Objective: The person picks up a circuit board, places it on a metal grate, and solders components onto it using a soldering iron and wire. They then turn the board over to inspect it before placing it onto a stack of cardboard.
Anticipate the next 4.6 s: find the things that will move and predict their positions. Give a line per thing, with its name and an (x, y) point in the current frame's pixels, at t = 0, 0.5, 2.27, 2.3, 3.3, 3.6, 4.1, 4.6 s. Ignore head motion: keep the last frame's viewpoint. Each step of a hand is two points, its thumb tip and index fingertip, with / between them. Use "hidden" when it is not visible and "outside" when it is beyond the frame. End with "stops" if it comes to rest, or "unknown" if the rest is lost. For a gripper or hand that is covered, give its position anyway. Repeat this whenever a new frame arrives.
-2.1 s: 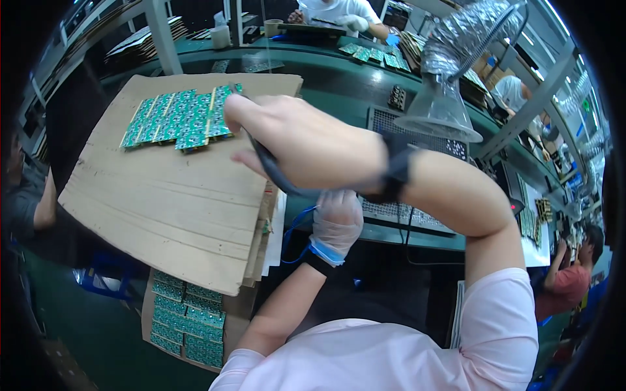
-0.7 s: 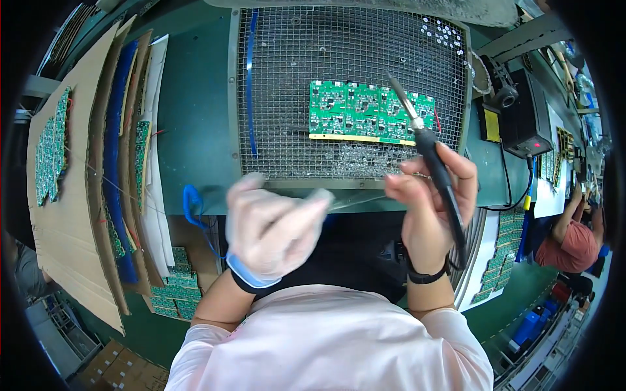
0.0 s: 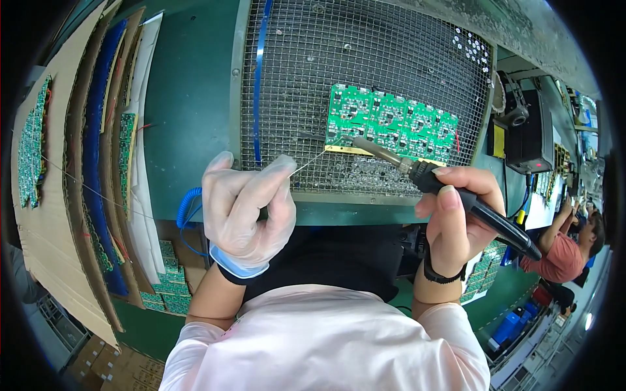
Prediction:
black-handled soldering iron: (438, 186) (435, 193) (520, 165) (522, 167) (430, 207) (421, 219) (424, 218) (518, 160)
right hand: (440, 188)/(443, 174) (424, 197)/(430, 182) (507, 163)/(510, 148) (511, 170)/(515, 155) (419, 204)/(428, 187) (405, 212)/(416, 195) (423, 206)/(434, 186) (512, 164)/(511, 146)

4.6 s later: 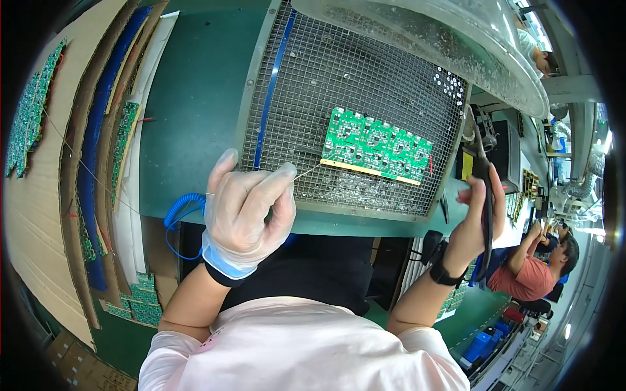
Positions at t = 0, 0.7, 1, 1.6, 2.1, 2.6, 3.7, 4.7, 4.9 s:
black-handled soldering iron: (484, 181) (412, 214) (412, 218) (418, 218) (486, 178) (404, 227) (413, 214) stops
left hand: (279, 182)/(291, 168) (280, 180)/(292, 165) (280, 180)/(291, 163) (278, 182)/(289, 167) (279, 184)/(290, 167) (269, 204)/(289, 185) (272, 195)/(290, 179) stops
right hand: (479, 184)/(478, 169) (398, 215)/(403, 194) (397, 215)/(402, 193) (412, 210)/(417, 196) (484, 178)/(488, 162) (400, 230)/(402, 209) (404, 212)/(400, 188) stops

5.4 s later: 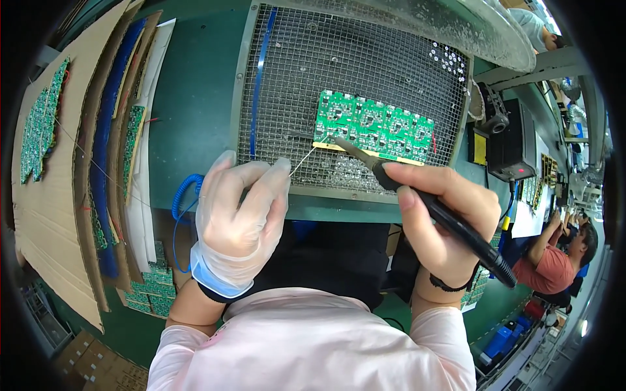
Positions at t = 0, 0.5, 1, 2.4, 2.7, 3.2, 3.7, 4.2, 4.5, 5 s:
black-handled soldering iron: (411, 192) (413, 174) (506, 166) (414, 184) (412, 184) (417, 183) (434, 187) (493, 162) (414, 214) (375, 218)
left hand: (272, 181)/(288, 165) (270, 185)/(279, 164) (263, 184)/(279, 163) (270, 184)/(297, 155) (269, 185)/(297, 156) (270, 185)/(296, 156) (274, 184)/(293, 157) (267, 180)/(283, 160) (274, 179)/(291, 156) (276, 181)/(292, 160)
right hand: (404, 192)/(397, 166) (411, 167)/(401, 149) (499, 175)/(504, 156) (405, 188)/(407, 166) (406, 191)/(407, 169) (406, 180)/(410, 161) (438, 181)/(439, 161) (484, 163)/(492, 144) (414, 222)/(426, 192) (373, 216)/(379, 194)

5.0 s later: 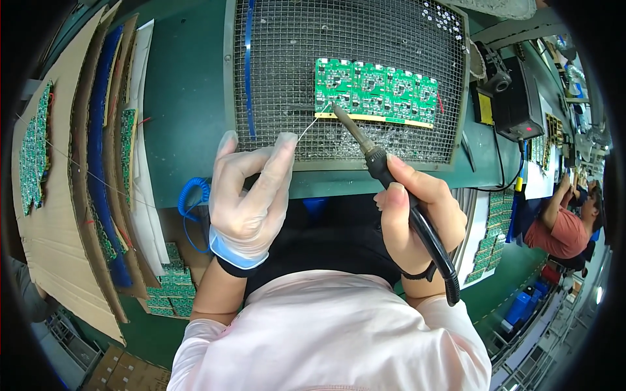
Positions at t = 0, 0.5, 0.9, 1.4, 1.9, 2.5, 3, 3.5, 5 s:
black-handled soldering iron: (390, 186) (366, 194) (367, 194) (371, 193) (370, 196) (490, 109) (394, 186) (375, 190) (366, 196)
right hand: (388, 184)/(391, 159) (362, 193)/(361, 167) (357, 201)/(365, 169) (356, 202)/(359, 166) (355, 204)/(361, 169) (497, 116)/(503, 99) (395, 191)/(398, 167) (373, 199)/(376, 169) (356, 211)/(360, 169)

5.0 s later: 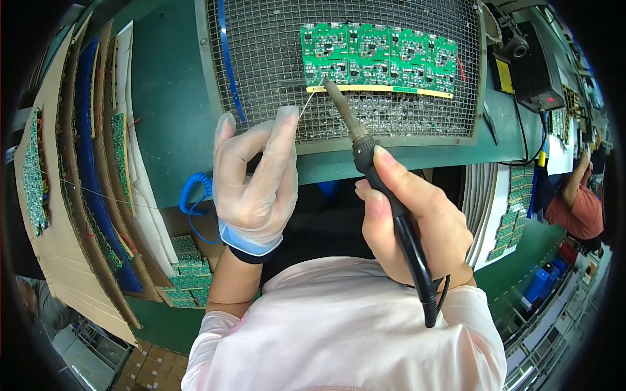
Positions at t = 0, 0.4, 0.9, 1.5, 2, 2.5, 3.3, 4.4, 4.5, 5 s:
black-handled soldering iron: (379, 180) (377, 181) (379, 179) (388, 176) (391, 173) (404, 162) (414, 171) (387, 170) (397, 167) (392, 166)
thin solder wire: (306, 105) (306, 104) (307, 102) (311, 97) (310, 103) (312, 98) (314, 94) stops
left hand: (281, 140)/(294, 112) (283, 139)/(295, 107) (281, 139)/(297, 106) (284, 134)/(300, 102) (287, 133)/(292, 109) (282, 133)/(300, 108) (280, 139)/(300, 108) (280, 139)/(305, 105) stops
right hand: (369, 197)/(370, 149) (361, 194)/(364, 149) (364, 196)/(363, 152) (378, 188)/(388, 141) (385, 184)/(391, 137) (398, 165)/(399, 125) (416, 172)/(414, 138) (385, 180)/(385, 145) (396, 174)/(397, 136) (393, 175)/(391, 136)

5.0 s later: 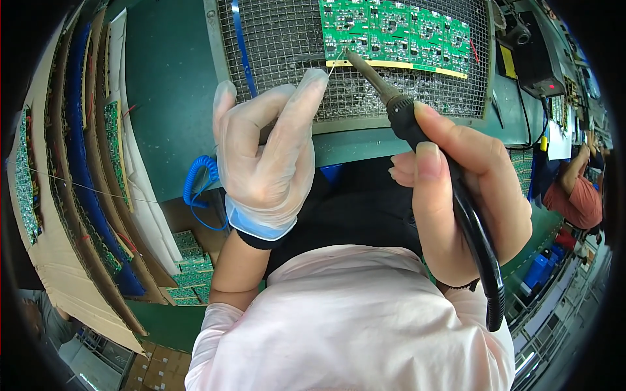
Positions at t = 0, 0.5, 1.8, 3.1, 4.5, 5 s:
green circuit board panel: (398, 35) (398, 35) (398, 35) (398, 35) (391, 39) (409, 45)
black-handled soldering iron: (422, 143) (419, 143) (530, 72) (427, 153) (496, 75) (519, 84)
thin solder wire: (333, 67) (333, 67) (330, 71) (328, 73) outside hidden
left hand: (291, 116)/(322, 78) (291, 116)/(322, 78) (296, 116)/(319, 84) (294, 114)/(319, 80) (296, 69)/(288, 10) (341, 87)/(314, 5)
right hand: (423, 152)/(419, 112) (424, 153)/(418, 113) (526, 73)/(525, 56) (432, 171)/(435, 136) (453, 69)/(483, 45) (469, 86)/(505, 53)

